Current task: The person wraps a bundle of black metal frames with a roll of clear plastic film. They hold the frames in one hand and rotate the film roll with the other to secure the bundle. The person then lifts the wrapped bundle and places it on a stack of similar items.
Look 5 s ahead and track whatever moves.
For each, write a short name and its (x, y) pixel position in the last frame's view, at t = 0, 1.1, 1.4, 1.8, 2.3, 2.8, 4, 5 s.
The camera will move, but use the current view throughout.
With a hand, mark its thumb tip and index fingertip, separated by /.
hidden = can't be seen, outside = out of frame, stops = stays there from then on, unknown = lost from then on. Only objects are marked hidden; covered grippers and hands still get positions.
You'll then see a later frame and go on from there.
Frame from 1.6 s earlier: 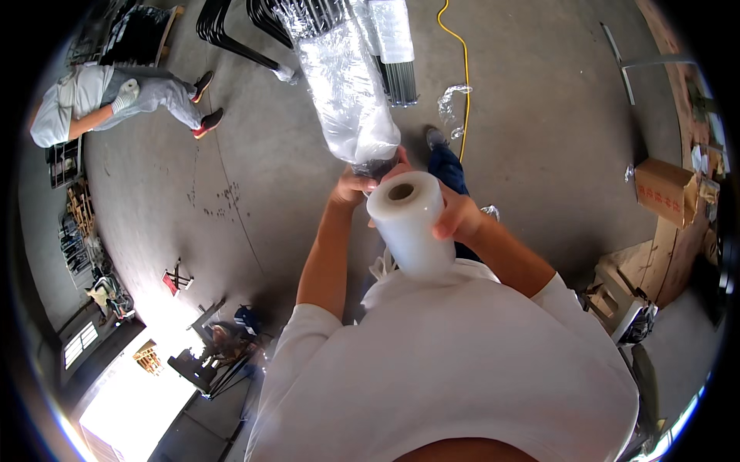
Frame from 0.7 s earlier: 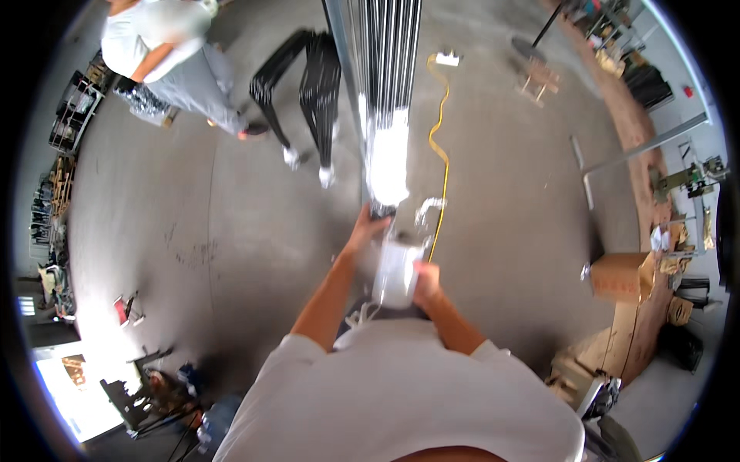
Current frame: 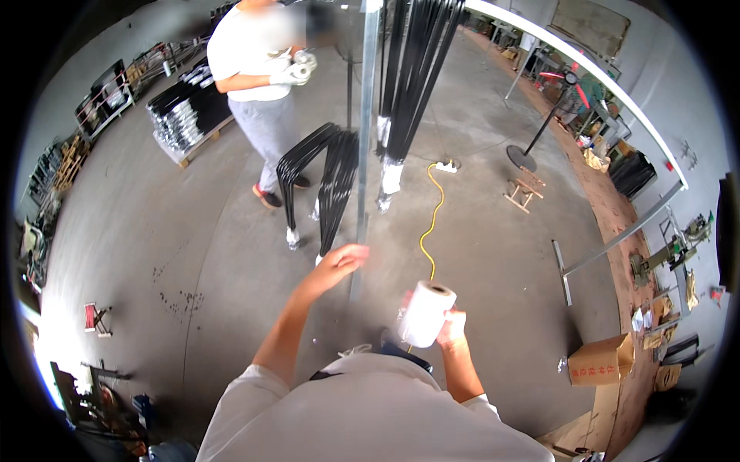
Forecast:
roll of clear plastic film: (425, 314) (411, 223) (414, 220) (431, 225) (326, 205) (297, 177) (296, 190) (282, 167)
bundle of black U-shaped metal frames: (416, 81) (427, 81) (424, 87) (393, 126) stops
bundle of black U-shaped metal frames: (303, 156) (303, 156) (303, 156) (303, 156) (303, 156) (303, 156) (303, 154) (290, 145)
left hand: (359, 265)/(366, 251) (431, 116)/(397, 101) (420, 139)/(399, 116) (274, 180)/(278, 162) (146, 169)/(135, 147) (282, 147)/(286, 141) (282, 176)/(281, 177) (265, 168)/(272, 147)
right hand: (446, 314)/(420, 287) (415, 211)/(407, 205) (420, 211)/(414, 204) (438, 216)/(438, 208) (335, 190)/(329, 191) (306, 166)/(301, 168) (312, 183)/(306, 178) (297, 155)/(285, 156)

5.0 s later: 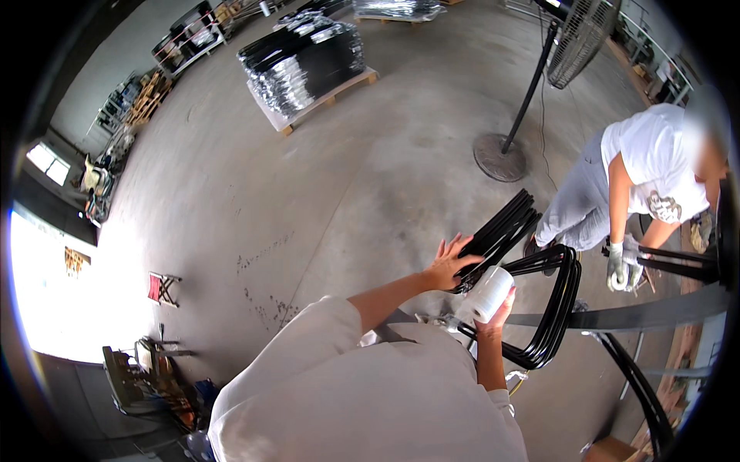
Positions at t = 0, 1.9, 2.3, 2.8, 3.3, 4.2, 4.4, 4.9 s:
roll of clear plastic film: (488, 293) (470, 257) (471, 249) (461, 266) (463, 289) (457, 292) (470, 288) (446, 244)
bundle of black U-shaped metal frames: (495, 239) (473, 214) stops
left hand: (458, 278)/(481, 255) (467, 221)/(474, 223) (470, 222)/(466, 231) (461, 224)/(458, 231) (407, 224)/(403, 233) (395, 247)/(391, 250) (414, 240)/(413, 241) (445, 249)/(453, 231)
right hand: (515, 287)/(495, 275) (487, 270)/(483, 258) (471, 253)/(479, 249) (477, 280)/(468, 253) (446, 289)/(481, 287) (440, 297)/(473, 291) (459, 285)/(485, 289) (459, 261)/(455, 256)

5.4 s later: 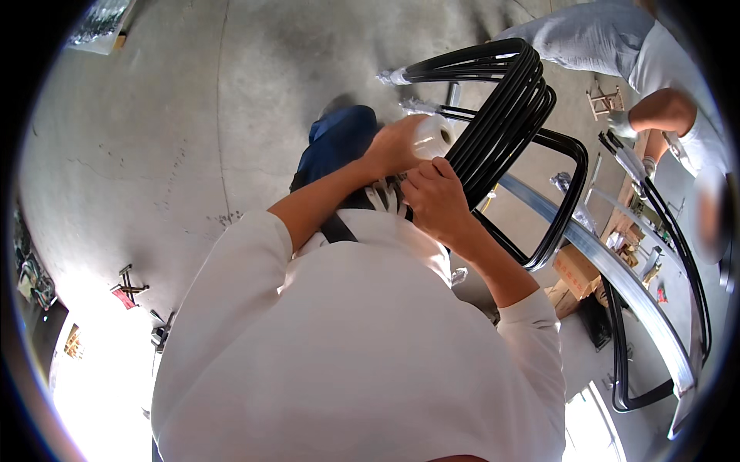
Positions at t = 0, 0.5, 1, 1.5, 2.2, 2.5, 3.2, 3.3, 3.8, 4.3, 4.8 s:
roll of clear plastic film: (425, 137) (378, 241) (481, 243) (474, 240) (476, 215) (408, 97) (396, 156) (395, 170) (385, 228) (460, 254) (493, 250)
bundle of black U-shaped metal frames: (499, 127) (503, 140) (478, 157) (478, 157) (479, 150) (488, 178) (479, 149) (479, 149) (482, 137) (499, 139) (504, 147)
left hand: (432, 159)/(428, 116) (361, 271)/(383, 197) (447, 271)/(476, 218) (444, 264)/(482, 228) (453, 148)/(473, 176) (466, 164)/(497, 186) (391, 187)/(383, 118) (391, 204)/(384, 140) (447, 166)/(475, 174) (469, 216)/(477, 209) (479, 251)/(501, 214)
right hand: (412, 200)/(414, 194) (415, 206)/(416, 193) (488, 247)/(483, 227) (464, 237)/(494, 228) (467, 220)/(490, 204) (414, 133)/(420, 105) (480, 210)/(491, 192) (411, 222)/(428, 189) (368, 257)/(420, 194) (483, 276)/(476, 225) (513, 266)/(514, 221)

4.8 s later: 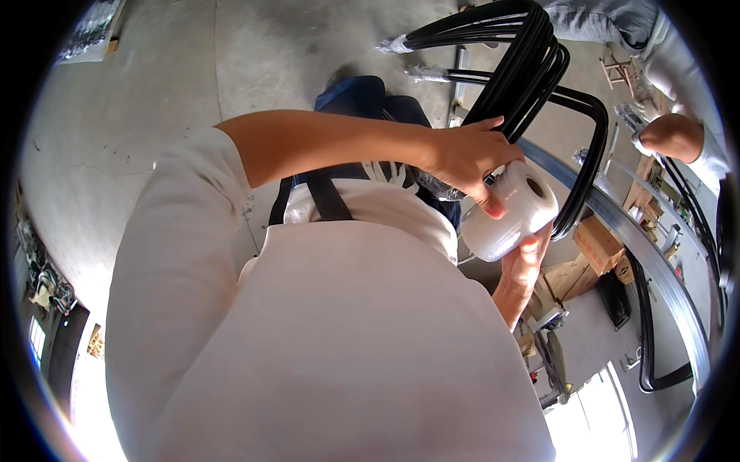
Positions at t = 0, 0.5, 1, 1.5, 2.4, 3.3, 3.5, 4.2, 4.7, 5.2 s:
roll of clear plastic film: (509, 211) (447, 230) (450, 190) (372, 122) (449, 173) (391, 62) (390, 69) (569, 127) (376, 88) (355, 110)
bundle of black U-shaped metal frames: (515, 98) (507, 104) (456, 108) (456, 76) (456, 76) (456, 76) (456, 76) (469, 75) (458, 69) (458, 69)
left hand: (493, 212)/(516, 171) (466, 117)/(504, 158) (429, 123)/(465, 150) (401, 91)/(409, 33) (465, 64)/(476, 58) (400, 68)/(369, 44) (417, 83)/(376, 44) (530, 67)/(521, 57) outside (390, 138)/(340, 98)
right hand: (532, 229)/(531, 179) (441, 251)/(470, 201) (437, 199)/(462, 179) (379, 115)/(372, 93) (445, 173)/(449, 126) (415, 50)/(380, 40) (454, 74)/(434, 66) (602, 116)/(551, 97) (414, 64)/(393, 66) (493, 83)/(480, 84)

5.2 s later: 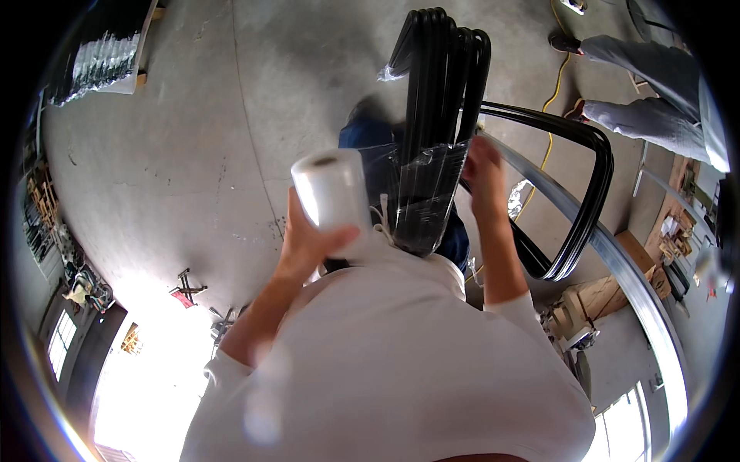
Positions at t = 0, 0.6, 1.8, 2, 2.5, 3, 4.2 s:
roll of clear plastic film: (332, 199) (531, 232) (496, 137) (536, 144) (437, 123) (389, 78) hidden
bundle of black U-shaped metal frames: (437, 133) (461, 148) (457, 122) (471, 133) (483, 138) (456, 102) (456, 102)
left hand: (356, 225)/(323, 184) (508, 130)/(504, 119) (467, 53)/(465, 57) (525, 74)/(524, 73) (542, 93)/(537, 91) (402, 83)/(395, 75) (439, 73)/(430, 69)
right hand: (472, 142)/(461, 143) (548, 237)/(527, 183) (529, 119)/(488, 98) (565, 136)/(524, 105) (467, 121)/(453, 119) (418, 89)/(406, 83) (455, 73)/(434, 64)

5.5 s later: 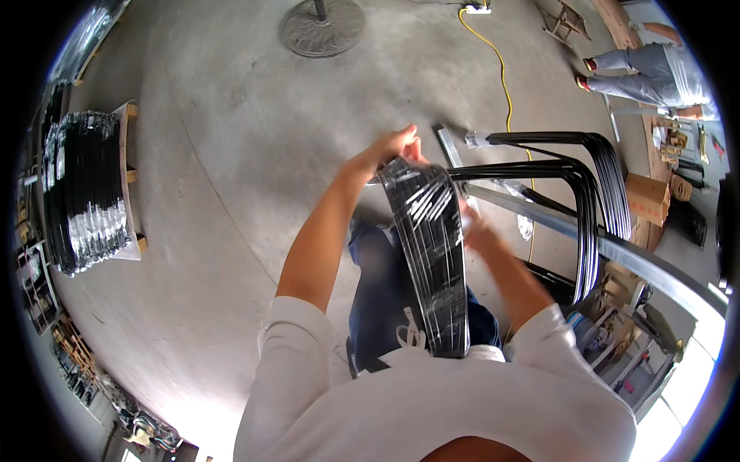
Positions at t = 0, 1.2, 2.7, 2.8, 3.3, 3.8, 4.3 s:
roll of clear plastic film: (459, 214) (375, 117) (336, 200) (327, 174) (368, 124) (305, 135) (330, 267)
bundle of black U-shaped metal frames: (432, 248) (432, 248) (432, 248) (432, 248) (432, 248) (437, 249) (452, 250)
left hand: (414, 128)/(415, 154) (343, 95)/(364, 111) (311, 189)/(338, 178) (299, 169)/(327, 155) (334, 112)/(357, 107) (282, 132)/(307, 118) (295, 269)/(354, 235)
right hand: (458, 193)/(439, 201) (334, 91)/(353, 98) (431, 150)/(424, 145) (419, 121)/(411, 119) (398, 119)/(398, 106) (374, 175)/(377, 164) (384, 159)/(402, 150)

